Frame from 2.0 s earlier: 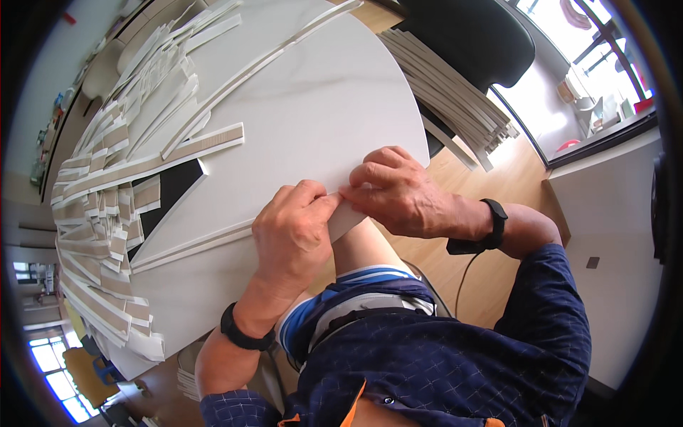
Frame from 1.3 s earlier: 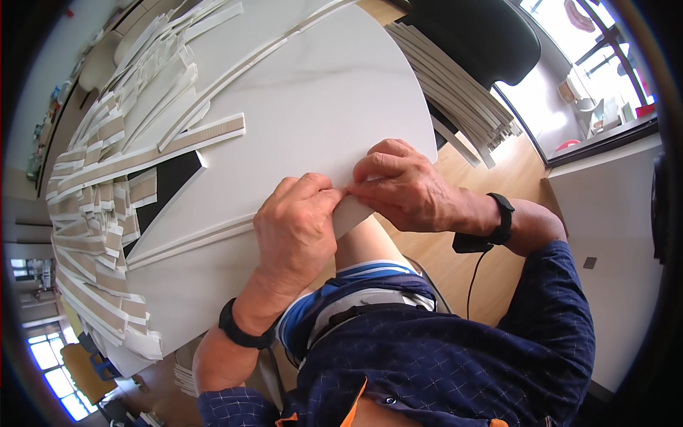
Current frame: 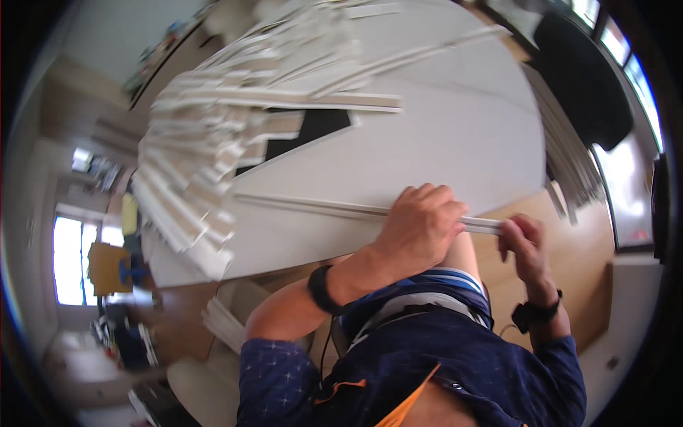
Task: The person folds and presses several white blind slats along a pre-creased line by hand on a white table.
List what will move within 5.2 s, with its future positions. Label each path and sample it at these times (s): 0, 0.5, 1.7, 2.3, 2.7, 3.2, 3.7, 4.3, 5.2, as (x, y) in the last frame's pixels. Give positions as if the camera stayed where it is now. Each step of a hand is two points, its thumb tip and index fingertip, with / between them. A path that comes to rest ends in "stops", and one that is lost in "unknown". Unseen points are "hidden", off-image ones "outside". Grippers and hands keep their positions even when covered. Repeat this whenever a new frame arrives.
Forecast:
white blind slat: (365, 210) (411, 236) hidden hidden hidden hidden hidden hidden hidden
white blind slat with beige stripe: (280, 99) (280, 99) (280, 99) (277, 101) (290, 112) (318, 136) (363, 165) (371, 159) (362, 160)
left hand: (458, 227)/(461, 212) (315, 266)/(321, 264) (239, 366)/(235, 362) (183, 256)/(176, 239) (260, 149)/(273, 140) (230, 108)/(237, 95) (234, 217)/(218, 201) (305, 193)/(307, 186) (292, 285)/(289, 283)
right hand: (505, 220)/(497, 236) (568, 169)/(560, 181) (361, 100)/(361, 87) (362, 119)/(371, 99) (355, 138)/(359, 136) (447, 169)/(449, 155) (470, 136)/(460, 116) (430, 166)/(411, 143) (432, 159)/(406, 137)

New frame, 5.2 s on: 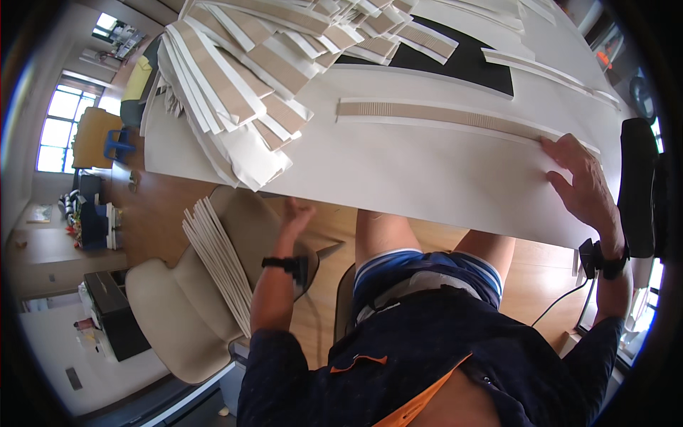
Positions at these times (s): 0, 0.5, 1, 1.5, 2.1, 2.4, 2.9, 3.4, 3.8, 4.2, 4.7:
white blind slat with beige stripe: (470, 120) (470, 120) (489, 130) (478, 137) (481, 142) (484, 142) (486, 144) (495, 150) (495, 147) (499, 143) (502, 150)
left hand: (310, 204)/(306, 200) (351, 230)/(371, 204) (470, 115)/(477, 102) (463, 126)/(469, 111) (486, 135)/(489, 122) (507, 140)/(513, 130) (515, 145)/(520, 141) (517, 148)/(521, 149) (517, 153)/(538, 155) (515, 154)/(535, 152) (512, 155)/(530, 151)
right hand: (550, 175)/(545, 143) (582, 154)/(577, 142) (586, 155)/(583, 142) (580, 172)/(579, 156) (585, 180)/(579, 169) (584, 176)/(580, 168) (582, 179)/(583, 173) (586, 183)/(586, 185) (581, 191)/(581, 192) (582, 196)/(583, 192) (560, 205)/(566, 167)

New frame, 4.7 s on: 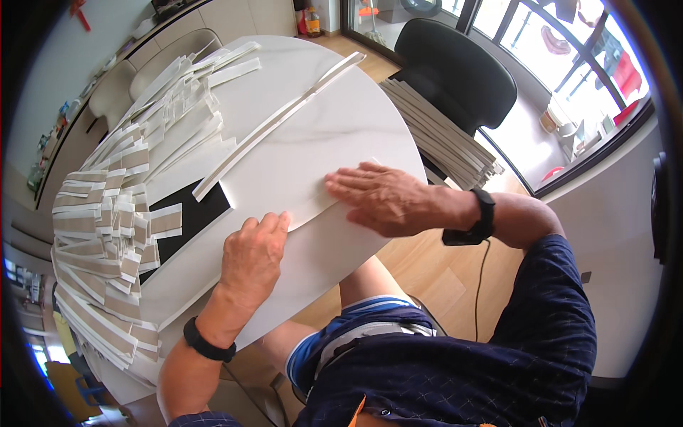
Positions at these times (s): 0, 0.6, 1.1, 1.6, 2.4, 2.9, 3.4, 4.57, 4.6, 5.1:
white blind slat with beige stripe: (290, 219) (267, 228) (261, 240) (257, 241) (272, 243) (275, 227) (252, 244) (247, 256) (245, 257) (253, 250)
left hand: (271, 239)/(283, 217) (251, 243)/(247, 232) (232, 263)/(228, 261) (223, 264)/(222, 264) (227, 273)/(229, 278) (234, 250)/(233, 253) (200, 279)/(198, 280) (213, 297)/(201, 281) (214, 299)/(199, 280) (225, 287)/(202, 256)
right hand: (351, 216)/(331, 182) (337, 185)/(331, 185) (343, 186)/(339, 187) (344, 183)/(341, 184) (276, 292)/(246, 252) (338, 211)/(320, 186) (309, 206)/(305, 207) (289, 283)/(257, 238) (291, 283)/(259, 237) (333, 262)/(312, 200)

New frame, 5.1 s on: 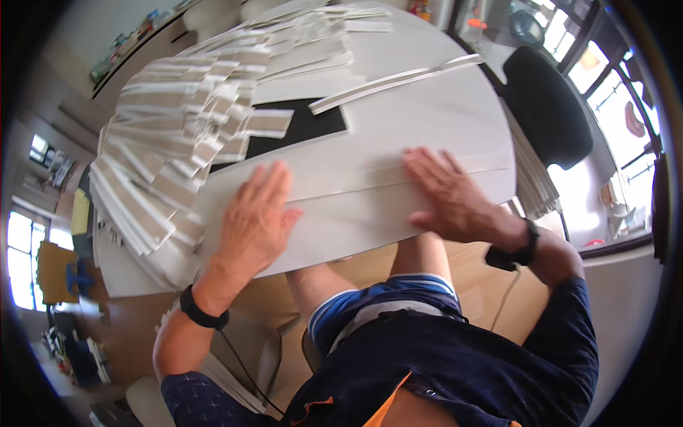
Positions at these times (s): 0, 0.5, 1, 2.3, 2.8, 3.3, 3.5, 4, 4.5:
white blind slat with beige stripe: (341, 183) (398, 175) (368, 179) (354, 185) (365, 190) (364, 194) (353, 205) (364, 228) (364, 217)
left hand: (298, 210)/(286, 173) (289, 241)/(275, 191) (255, 203)/(258, 190) (251, 210)/(255, 205) (252, 216)/(262, 207) (274, 249)/(263, 213) (290, 261)/(263, 219) (289, 289)/(266, 250) (347, 283)/(338, 226)
right hand: (410, 221)/(410, 158) (495, 186)/(504, 151) (469, 160)/(463, 146) (471, 159)/(471, 157) (475, 174)/(468, 158) (467, 211)/(472, 162) (467, 211)/(475, 165) (472, 222)/(478, 183) (472, 223)/(475, 182)

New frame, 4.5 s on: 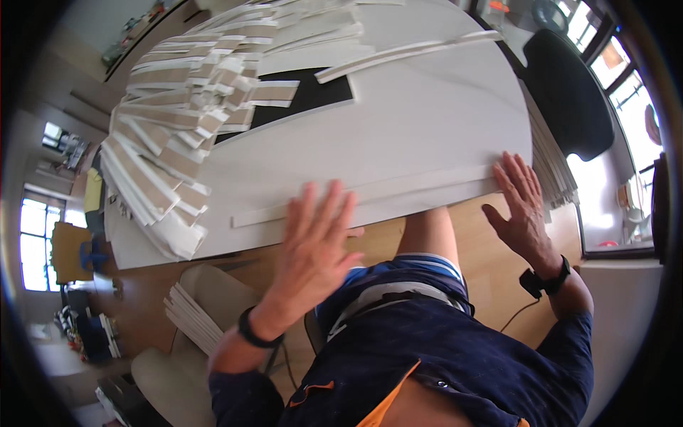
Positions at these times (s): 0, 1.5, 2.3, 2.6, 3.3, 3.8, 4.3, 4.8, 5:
white blind slat with beige stripe: (379, 189) (378, 178) (387, 177) (395, 173) (389, 184) (396, 195) (399, 195) (379, 199) (379, 198)
left hand: (354, 256)/(349, 193) (342, 186)/(343, 182) (358, 179)/(355, 176) (356, 181)/(355, 176) (350, 194)/(357, 185) (357, 229)/(361, 188) (342, 233)/(354, 197) (273, 251)/(264, 217) (272, 258)/(254, 218)
right hand: (490, 208)/(496, 164) (422, 174)/(419, 165) (399, 177)/(403, 177) (387, 181)/(394, 182) (397, 197)/(398, 192) (395, 236)/(388, 186) (434, 228)/(426, 185) (497, 212)/(498, 168) (492, 218)/(507, 166)

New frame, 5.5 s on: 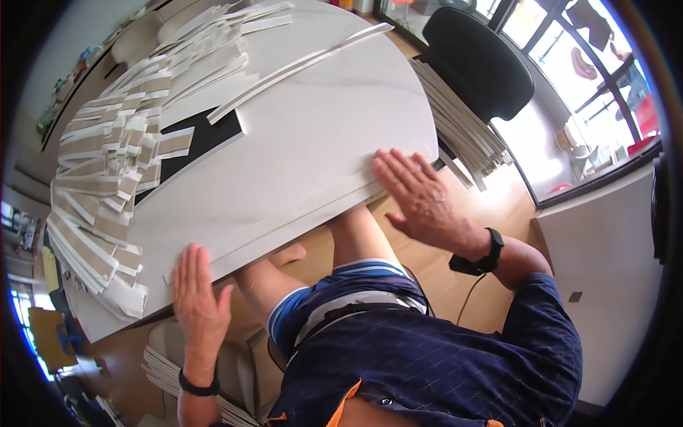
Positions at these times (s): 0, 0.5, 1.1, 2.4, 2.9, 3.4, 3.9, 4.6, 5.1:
white blind slat with beige stripe: (299, 217) (285, 212) (276, 218) (291, 214) (287, 215) (277, 243) (143, 381) hidden hidden
white blind slat with beige stripe: (299, 64) (299, 64) (299, 64) (299, 64) (299, 64) (299, 64) (299, 64) (299, 64) (308, 78)
left hand: (221, 289)/(199, 248) (185, 301)/(170, 275) (166, 283)/(160, 267) (233, 248)/(240, 226) (255, 250)/(254, 225) (287, 251)/(284, 219) (159, 393)/(144, 389) (116, 347)/(102, 339) (144, 253)/(134, 217)
right hand: (391, 214)/(378, 161) (416, 180)/(418, 125) (408, 146)/(398, 118) (314, 227)/(300, 203) (357, 232)/(342, 224) (359, 243)/(350, 239) (357, 247)/(349, 243) (339, 63)/(337, 64) (317, 79)/(316, 73)

